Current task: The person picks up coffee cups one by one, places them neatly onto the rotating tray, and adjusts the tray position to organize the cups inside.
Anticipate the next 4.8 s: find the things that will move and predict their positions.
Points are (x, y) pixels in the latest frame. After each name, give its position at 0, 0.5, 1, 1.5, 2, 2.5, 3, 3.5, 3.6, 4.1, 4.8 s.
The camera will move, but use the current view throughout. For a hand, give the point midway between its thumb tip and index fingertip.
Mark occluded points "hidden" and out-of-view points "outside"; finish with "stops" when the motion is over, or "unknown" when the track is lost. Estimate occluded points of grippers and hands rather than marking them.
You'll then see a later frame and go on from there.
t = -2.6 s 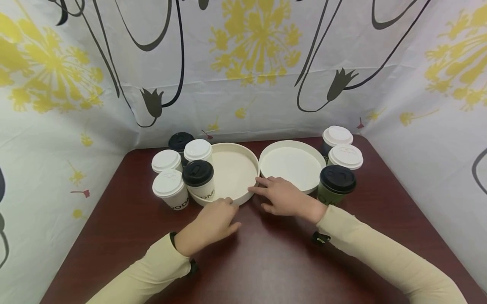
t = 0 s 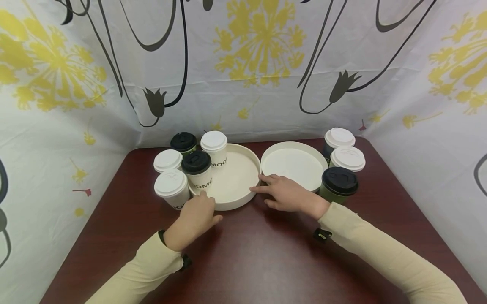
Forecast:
white cup with white lid: (174, 189) (174, 189) (177, 189) (177, 189) (177, 189) (177, 189) (177, 191) (176, 190) (176, 190) (178, 188) (190, 184)
left hand: (219, 215) (190, 182) (179, 182) (178, 183) unknown

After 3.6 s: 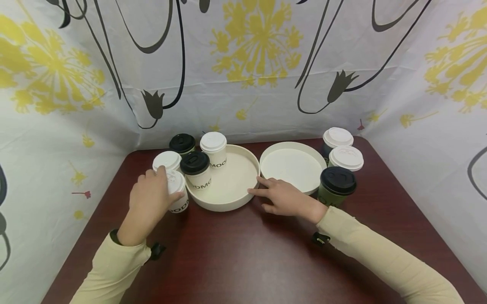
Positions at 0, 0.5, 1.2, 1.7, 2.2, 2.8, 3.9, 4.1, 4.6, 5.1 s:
white cup with white lid: (174, 192) (176, 189) (188, 185) (196, 184) (201, 183) (206, 181) (214, 181) (214, 182) stops
left hand: (176, 184) (177, 182) (190, 177) (199, 178) (203, 177) (210, 175) (220, 175) (220, 176) (222, 179) (222, 180)

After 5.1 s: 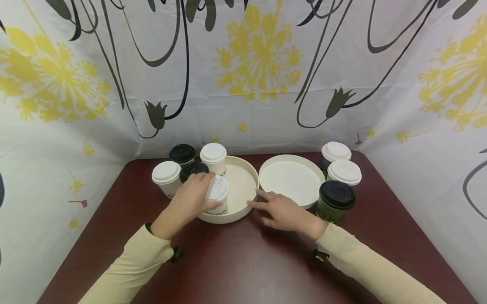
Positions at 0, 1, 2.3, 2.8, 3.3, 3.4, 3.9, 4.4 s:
white cup with black lid: (193, 170) (193, 170) (193, 170) (193, 170) (188, 185) (187, 185) (184, 184) (184, 182)
left hand: (222, 190) (222, 192) (254, 222) (251, 230) (250, 231) (250, 231) (247, 231) (244, 232)

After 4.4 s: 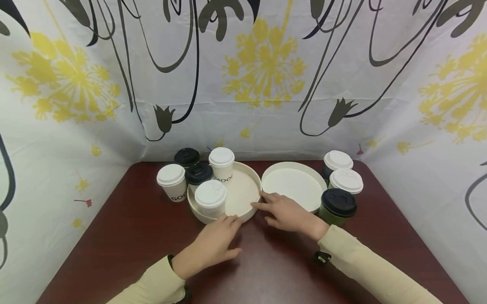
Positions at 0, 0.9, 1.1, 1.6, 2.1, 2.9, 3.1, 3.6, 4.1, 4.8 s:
white cup with black lid: (199, 177) (199, 176) (199, 175) (200, 174) (201, 172) (203, 170) (203, 171) (204, 170) (210, 169) (212, 168)
white cup with white lid: (222, 165) (223, 165) (224, 165) (227, 165) (229, 165) (231, 165) (231, 166) (233, 166) (237, 167) (239, 168)
white cup with white lid: (212, 200) (210, 199) (210, 200) (206, 198) (204, 197) (202, 196) (202, 196) (201, 194) (199, 190) (198, 186)
left hand: (246, 235) (244, 234) (243, 235) (236, 236) (226, 230) (234, 230) (235, 232) (232, 235) (223, 232) (212, 220)
right hand: (262, 211) (262, 213) (263, 211) (264, 211) (262, 214) (259, 219) stops

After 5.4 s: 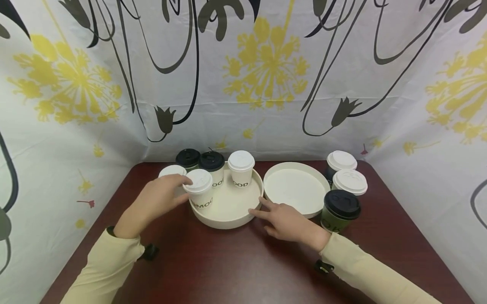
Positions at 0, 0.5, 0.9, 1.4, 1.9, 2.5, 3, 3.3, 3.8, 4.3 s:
white cup with white lid: (174, 177) (176, 184) (175, 184) (175, 184) (175, 184) (174, 184) (169, 188) (168, 192) (168, 196) (168, 200)
left hand: (195, 190) (185, 178) (185, 175) (184, 176) (182, 174) (180, 174) (175, 177) (174, 180) (174, 183) (174, 187)

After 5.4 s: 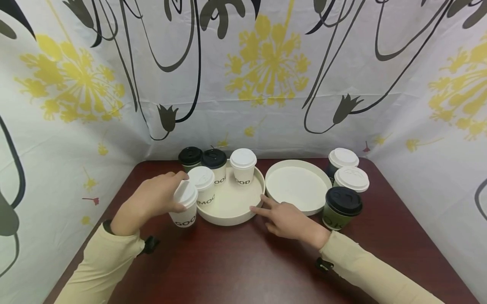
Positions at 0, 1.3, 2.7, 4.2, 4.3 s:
white cup with white lid: (183, 203) (216, 193) (223, 197) stops
left hand: (190, 194) (222, 185) (229, 192) stops

